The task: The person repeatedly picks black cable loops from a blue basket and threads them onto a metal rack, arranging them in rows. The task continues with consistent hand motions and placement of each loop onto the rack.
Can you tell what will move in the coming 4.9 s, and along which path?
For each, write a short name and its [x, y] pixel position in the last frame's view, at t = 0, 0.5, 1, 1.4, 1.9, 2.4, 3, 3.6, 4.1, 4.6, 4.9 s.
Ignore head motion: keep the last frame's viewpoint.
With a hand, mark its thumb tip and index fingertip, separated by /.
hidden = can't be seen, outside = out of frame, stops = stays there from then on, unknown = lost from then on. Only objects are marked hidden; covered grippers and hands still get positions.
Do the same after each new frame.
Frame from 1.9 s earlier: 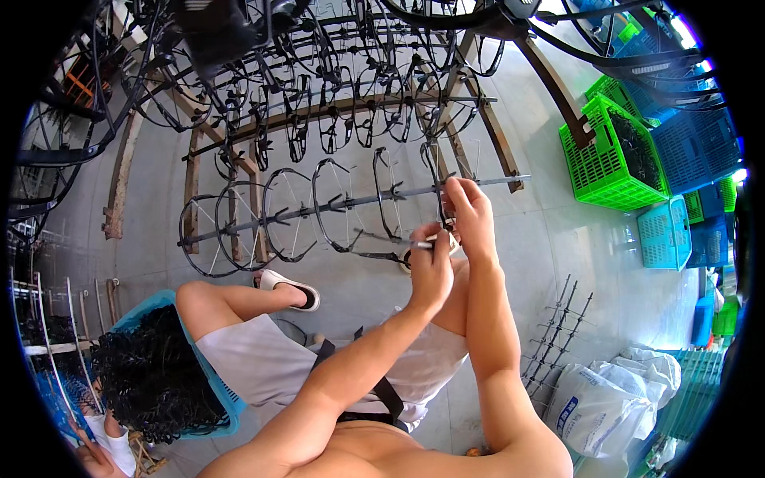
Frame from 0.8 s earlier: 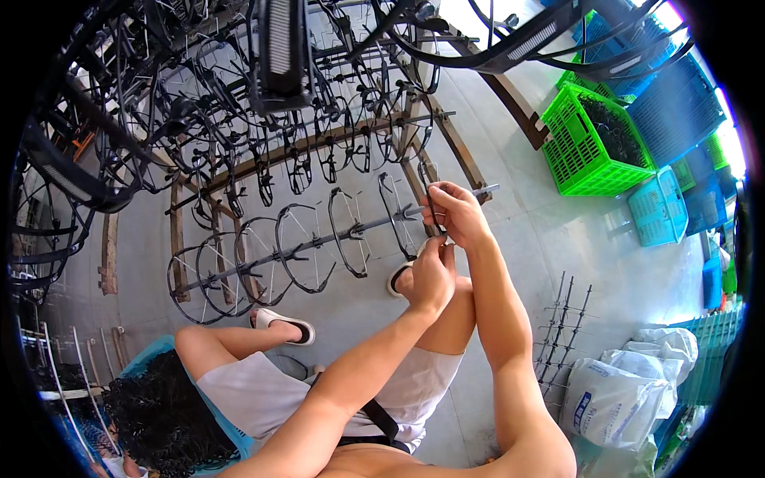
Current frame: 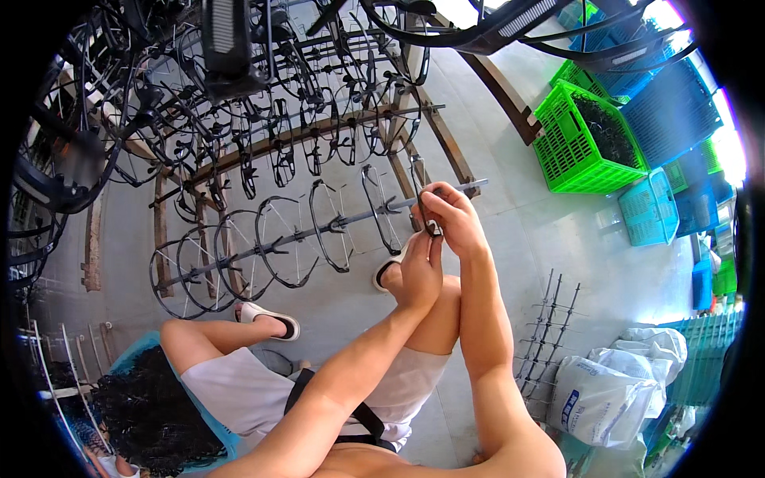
black plastic glasses frame: [422, 197] [427, 195] [431, 211] [431, 211] [431, 211] hidden hidden hidden hidden hidden hidden
black plastic glasses frame: hidden hidden hidden hidden [137, 377] [275, 213] [469, 178] [453, 177] [458, 184] [457, 196] [461, 201]
left hand: [437, 237]/[429, 228] [444, 232]/[443, 237] [464, 318]/[458, 318] [168, 382]/[161, 377] [136, 407]/[132, 400] [235, 435]/[233, 437] [216, 420]/[217, 421] [232, 451]/[221, 444] [213, 439]/[210, 435] [183, 410]/[186, 408] [169, 384]/[178, 380]
right hand: [429, 191]/[424, 193] [433, 189]/[427, 189] [464, 196]/[461, 193] [474, 252]/[486, 242] [173, 382]/[171, 367] [350, 277]/[305, 265] [482, 179]/[473, 178] [458, 171]/[447, 173] [468, 208]/[456, 185] [446, 229]/[455, 202] [450, 224]/[460, 205]

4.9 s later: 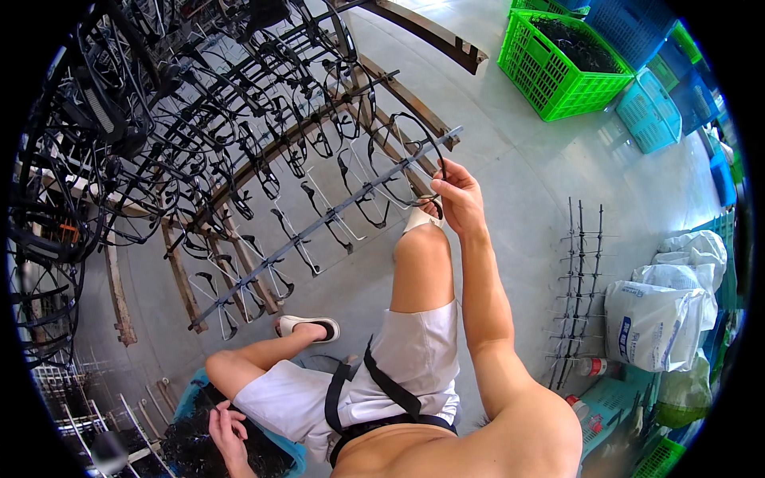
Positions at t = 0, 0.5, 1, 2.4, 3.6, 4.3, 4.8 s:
black plastic glasses frame: [439, 155] [432, 136] stops
black plastic glasses frame: hidden [309, 298] [401, 170] [405, 168] hidden hidden hidden
bunch of black glasses frames: hidden hidden hidden hidden [194, 463] [208, 462] [235, 423]
left hand: [219, 408]/[228, 403] [362, 365]/[360, 347] [294, 288]/[280, 268] [319, 254]/[316, 251] outside/[194, 473] [220, 470]/[197, 468] [239, 427]/[235, 427]
right hand: [436, 181]/[440, 160] [332, 347]/[322, 335] [412, 165]/[404, 166] [409, 188]/[399, 180] [297, 357]/[284, 347] [219, 449]/[233, 450] [224, 418]/[230, 424]

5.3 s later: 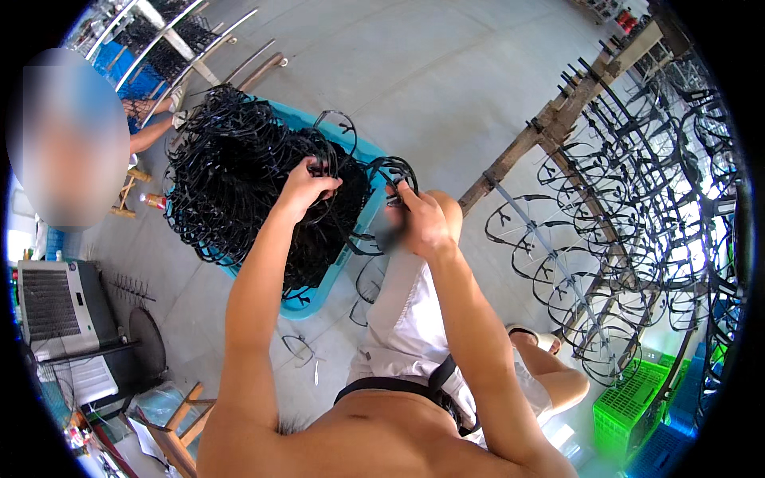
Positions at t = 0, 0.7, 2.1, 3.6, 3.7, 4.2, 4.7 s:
bunch of black glasses frames: [377, 197] [453, 278] [510, 304] [529, 297] [531, 304] [541, 324] [511, 298]
black plastic glasses frame: hidden hidden [610, 333] [620, 346] stops
black plastic glasses frame: hidden hidden hidden hidden hidden [563, 345] [608, 337]
left hand: [336, 180]/[328, 169] [479, 264]/[505, 263] [555, 311]/[555, 304] [571, 302]/[566, 302] [570, 300]/[567, 306] [574, 320]/[575, 323] [562, 315]/[569, 304]
right hand: [405, 180]/[392, 192] [495, 281]/[455, 286] [611, 330]/[604, 326] [603, 354]/[615, 354] [589, 351]/[603, 347] [557, 347]/[559, 338] [602, 353]/[602, 345]

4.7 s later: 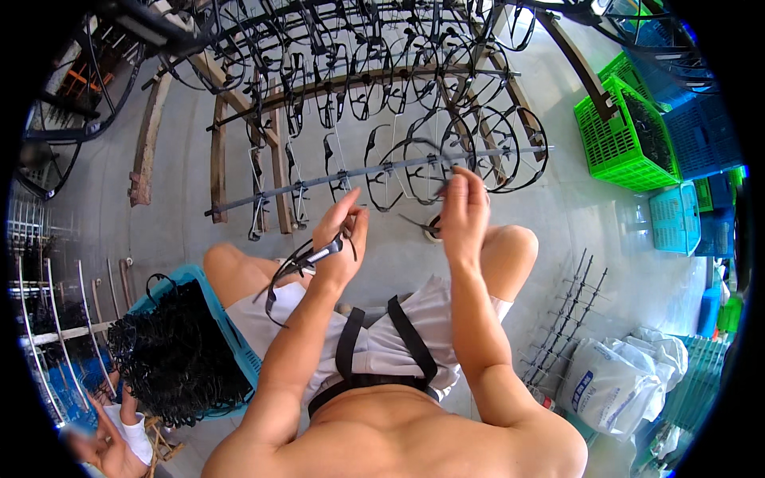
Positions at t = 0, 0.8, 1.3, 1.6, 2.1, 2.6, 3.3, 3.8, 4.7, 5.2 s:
bunch of black glasses frames: [305, 263] [306, 262] [302, 249] [303, 252] [289, 259] hidden hidden hidden hidden hidden
black plastic glasses frame: [445, 161] [417, 152] [419, 160] [422, 159] [432, 154] stops
black plastic glasses frame: hidden hidden hidden hidden [321, 247] [394, 156] [365, 158] [368, 156] [363, 164] [365, 164]
black plastic glasses frame: hidden hidden hidden hidden hidden [248, 255] [256, 241] [257, 240] [253, 242] [251, 242]
left hand: [363, 215]/[357, 198] [363, 214]/[359, 210] [359, 194]/[357, 188] [363, 198]/[360, 193] [277, 225]/[324, 210] [310, 226]/[301, 208] [314, 227]/[312, 219] [315, 229]/[313, 221] [314, 221]/[312, 214] [313, 219]/[311, 212]
right hand: [459, 181]/[454, 173] [419, 152]/[420, 144] [416, 195]/[422, 178] [417, 190]/[425, 176] [350, 244]/[341, 244] [408, 184]/[402, 171] [377, 159]/[366, 154] [378, 156]/[365, 152] [370, 195]/[362, 176] [369, 196]/[368, 187]

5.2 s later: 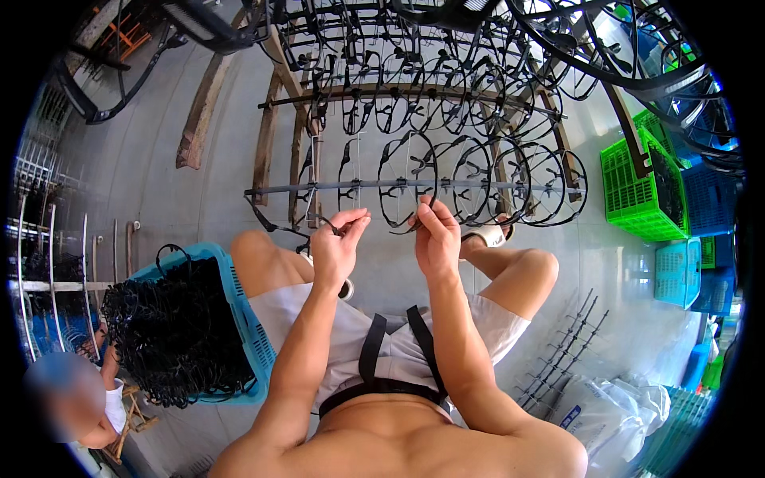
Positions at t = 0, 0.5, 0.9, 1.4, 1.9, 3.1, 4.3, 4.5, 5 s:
black plastic glasses frame: [293, 231] [295, 231] [332, 305] [340, 313] [383, 177] [383, 200] [330, 177] stops
black plastic glasses frame: hidden hidden hidden hidden hidden hidden [276, 273] [311, 268] [344, 173]
left hand: [363, 220]/[361, 212] [362, 220]/[360, 211] [277, 264]/[309, 269] [267, 244]/[278, 260] [315, 233]/[311, 221] [324, 218]/[318, 214] [242, 321]/[248, 317] [260, 279]/[272, 268] [317, 235]/[316, 226]
right hand: [424, 208]/[423, 198] [425, 204]/[426, 189] [354, 340]/[347, 302] [368, 326]/[363, 305] [381, 181]/[375, 187] [388, 208]/[389, 196] [269, 333]/[266, 283] [302, 295]/[298, 283] [341, 176]/[336, 179]

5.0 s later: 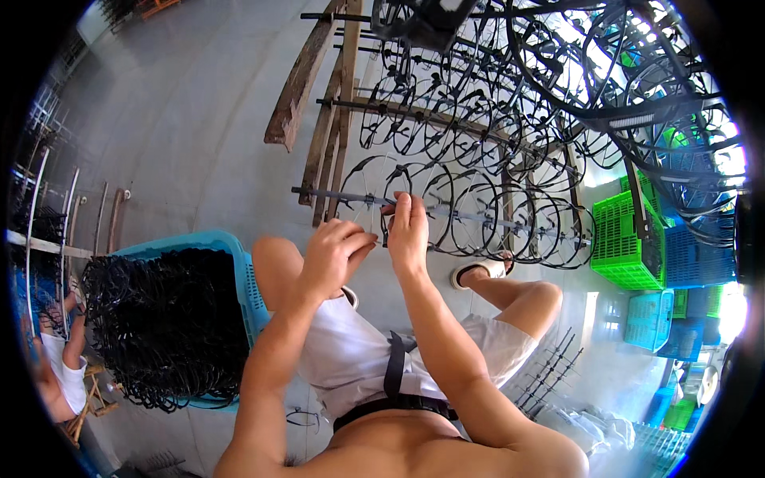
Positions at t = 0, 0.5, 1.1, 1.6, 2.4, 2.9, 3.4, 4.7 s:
metal rack rod with wire prongs: [447, 212] [447, 212] [447, 212] [447, 212] [447, 212] [447, 212] [447, 212] [478, 263]
black plastic glasses frame: [592, 237] [592, 237] [592, 237] [592, 237] [592, 237] [592, 237] [592, 237] [609, 291]
black plastic glasses frame: [570, 232] [570, 232] [570, 232] [570, 232] [570, 232] [570, 232] [570, 232] [580, 283]
black plastic glasses frame: [538, 225] [538, 225] [538, 225] [538, 225] [538, 225] [538, 225] [538, 225] [542, 273]
black plastic glasses frame: [500, 215] [500, 215] [500, 215] [500, 215] [500, 215] [500, 215] [500, 215] [506, 266]
black plastic glasses frame: [453, 207] [453, 207] [453, 207] [453, 207] [453, 207] [453, 207] [453, 207] [465, 259]
black plastic glasses frame: [418, 191] [418, 191] [418, 191] [418, 191] [418, 191] [418, 191] [418, 191] [439, 262]
black plastic glasses frame: [392, 191] [390, 194] [390, 193] [387, 194] [390, 202] [389, 200] [379, 200] [373, 245]
left hand: [370, 249]/[372, 240] [370, 251]/[372, 243] [373, 247]/[375, 238] [369, 245]/[372, 237] [369, 240]/[369, 235] [364, 230]/[367, 226] [356, 171]/[362, 157] [339, 240]/[339, 235]
right hand: [404, 196]/[393, 197] [401, 184]/[385, 184] [403, 180]/[387, 180] [400, 179]/[384, 179] [381, 240]/[383, 225] [384, 245]/[389, 224] [452, 325]/[447, 309] [585, 280]/[590, 290]

